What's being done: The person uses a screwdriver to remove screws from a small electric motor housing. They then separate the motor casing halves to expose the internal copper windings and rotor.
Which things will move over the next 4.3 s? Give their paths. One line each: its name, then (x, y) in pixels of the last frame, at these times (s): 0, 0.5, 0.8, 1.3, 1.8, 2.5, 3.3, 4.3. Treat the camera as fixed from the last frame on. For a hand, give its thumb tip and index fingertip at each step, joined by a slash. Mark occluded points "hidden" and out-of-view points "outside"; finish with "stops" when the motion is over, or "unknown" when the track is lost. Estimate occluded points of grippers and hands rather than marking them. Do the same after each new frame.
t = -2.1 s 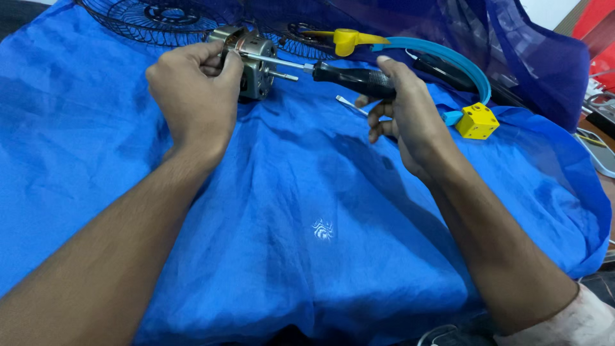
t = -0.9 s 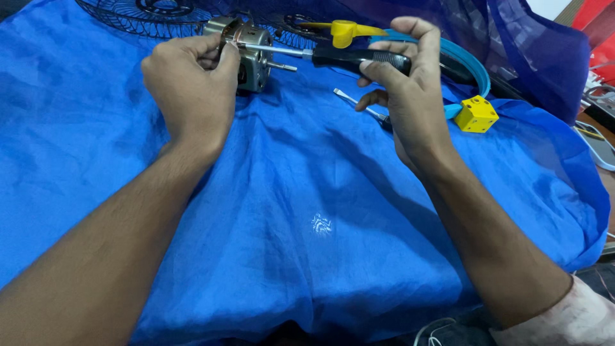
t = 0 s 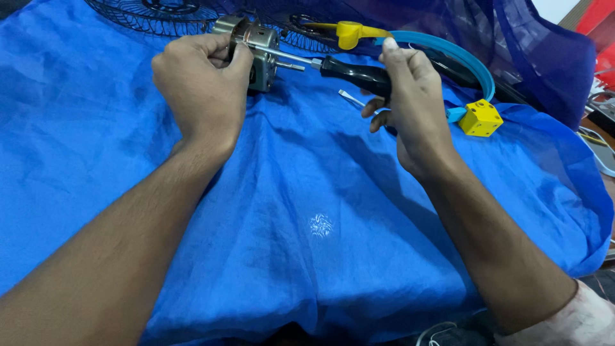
left hand: (240, 44)/(236, 41) (240, 48)/(235, 47) (248, 52)/(237, 45) (245, 56)/(235, 55) (245, 53)/(232, 53) (245, 50)/(231, 54) (241, 52)/(230, 51) (226, 43)/(223, 37)
right hand: (388, 46)/(382, 60) (403, 44)/(388, 60) (393, 49)/(386, 69) (394, 51)/(389, 59) (393, 61)/(395, 56) (397, 51)/(378, 76) (368, 87)/(376, 68) (386, 59)/(374, 84)

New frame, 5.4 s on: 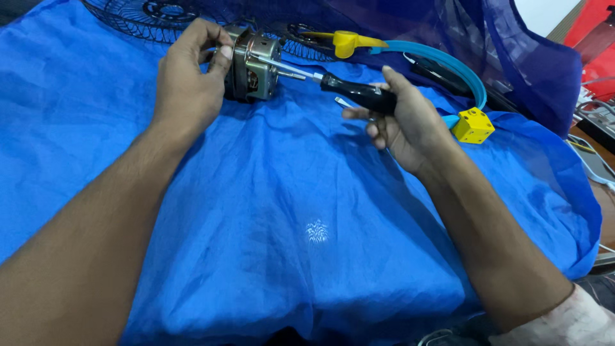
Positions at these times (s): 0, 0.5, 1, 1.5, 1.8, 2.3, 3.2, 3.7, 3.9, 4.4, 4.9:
black-handled screwdriver: (335, 85) (338, 84) (340, 94) (344, 87) (344, 87) (343, 88) (344, 81) (341, 84) (342, 95) (348, 77) (347, 85)
left hand: (231, 48)/(225, 43) (234, 48)/(228, 46) (237, 53)/(234, 50) (240, 53)/(237, 50) (241, 51)/(238, 48) (238, 53)/(236, 47) (238, 55)/(234, 48) (238, 55)/(232, 47) (241, 58)/(234, 50) stops
right hand: (383, 66)/(365, 90) (382, 58)/(360, 85) (373, 76)/(366, 84) (377, 73)/(362, 86) (382, 72)/(375, 87) (380, 79)/(377, 83) (382, 80)/(377, 79) (372, 84)/(374, 72) (373, 75)/(366, 91) (376, 81)/(372, 84) (388, 74)/(377, 79)

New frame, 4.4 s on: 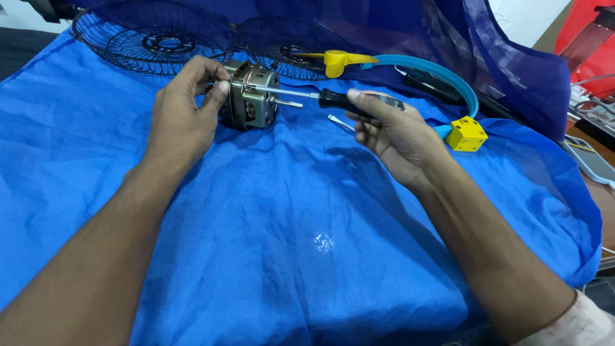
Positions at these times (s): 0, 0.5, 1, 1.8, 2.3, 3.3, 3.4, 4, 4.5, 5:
right hand: (360, 101)/(357, 104) (370, 95)/(361, 99) (372, 108)/(370, 96) (361, 99)/(355, 102) (369, 116)/(366, 106) (361, 93)/(353, 108) (366, 108)/(360, 104) (369, 104)/(362, 108) (365, 107)/(362, 102) (368, 101)/(364, 104)

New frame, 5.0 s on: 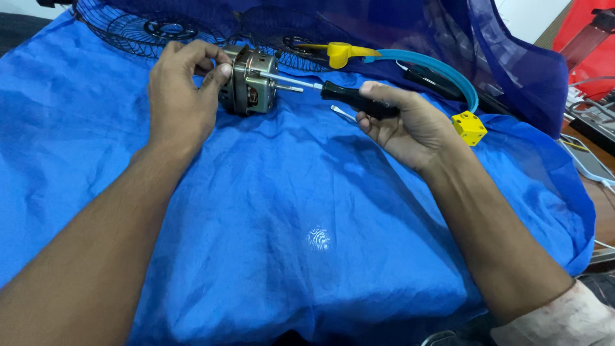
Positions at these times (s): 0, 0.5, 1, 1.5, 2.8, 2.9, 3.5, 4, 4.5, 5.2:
right hand: (373, 90)/(369, 93) (372, 80)/(361, 94) (361, 83)/(351, 109) (364, 87)/(354, 105) (376, 82)/(367, 92) (374, 98)/(365, 91) (376, 84)/(371, 85) (374, 96)/(375, 84) (376, 80)/(367, 100) (371, 93)/(370, 84)

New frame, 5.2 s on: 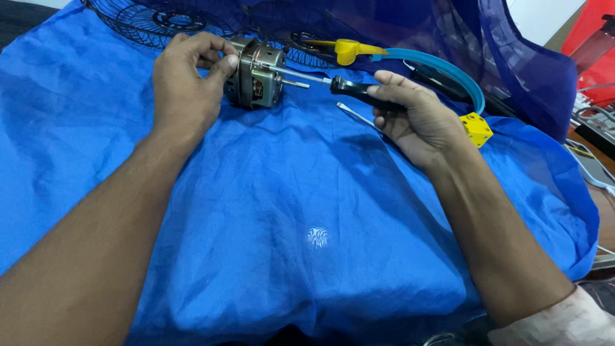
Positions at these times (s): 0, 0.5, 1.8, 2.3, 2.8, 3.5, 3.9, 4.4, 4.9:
black-handled screwdriver: (344, 87) (345, 92) (348, 86) (342, 102) (346, 88) (344, 85) (344, 87) (340, 90) (355, 89)
right hand: (379, 88)/(379, 79) (384, 101)/(383, 83) (389, 76)/(386, 102) (376, 82)/(372, 95) (391, 67)/(387, 79) (385, 65)/(373, 85) (387, 89)/(384, 85) (381, 99)/(378, 83) (385, 80)/(389, 88)

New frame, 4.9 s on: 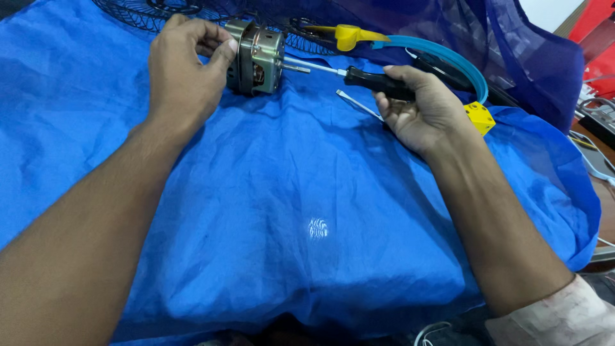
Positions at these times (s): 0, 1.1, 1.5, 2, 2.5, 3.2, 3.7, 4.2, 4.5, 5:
black-handled screwdriver: (357, 77) (349, 126) (349, 126) (349, 126) hidden hidden hidden hidden hidden hidden
metal electric fan motor: (252, 58) (253, 56) (252, 57) (256, 55) (258, 69) stops
long silver screw: hidden hidden (264, 49) (278, 47) (285, 42) (287, 51) (288, 54) (286, 60) (288, 60) (293, 63)
left hand: (235, 45)/(225, 42) (222, 17)/(220, 20) (226, 18)/(225, 21) (244, 21)/(242, 20) (270, 34)/(269, 25) (277, 56)/(277, 40) (275, 50)/(275, 35) (275, 58)/(276, 46) (278, 63)/(275, 40) (280, 62)/(276, 44)
right hand: (388, 68)/(392, 76) (318, 78)/(327, 68) (261, 56)/(264, 35) (285, 45)/(288, 48) (299, 41)/(297, 43) (298, 42)/(299, 49) (297, 46)/(301, 53) (291, 59)/(296, 49) (298, 43)/(304, 73) (302, 40)/(303, 94)

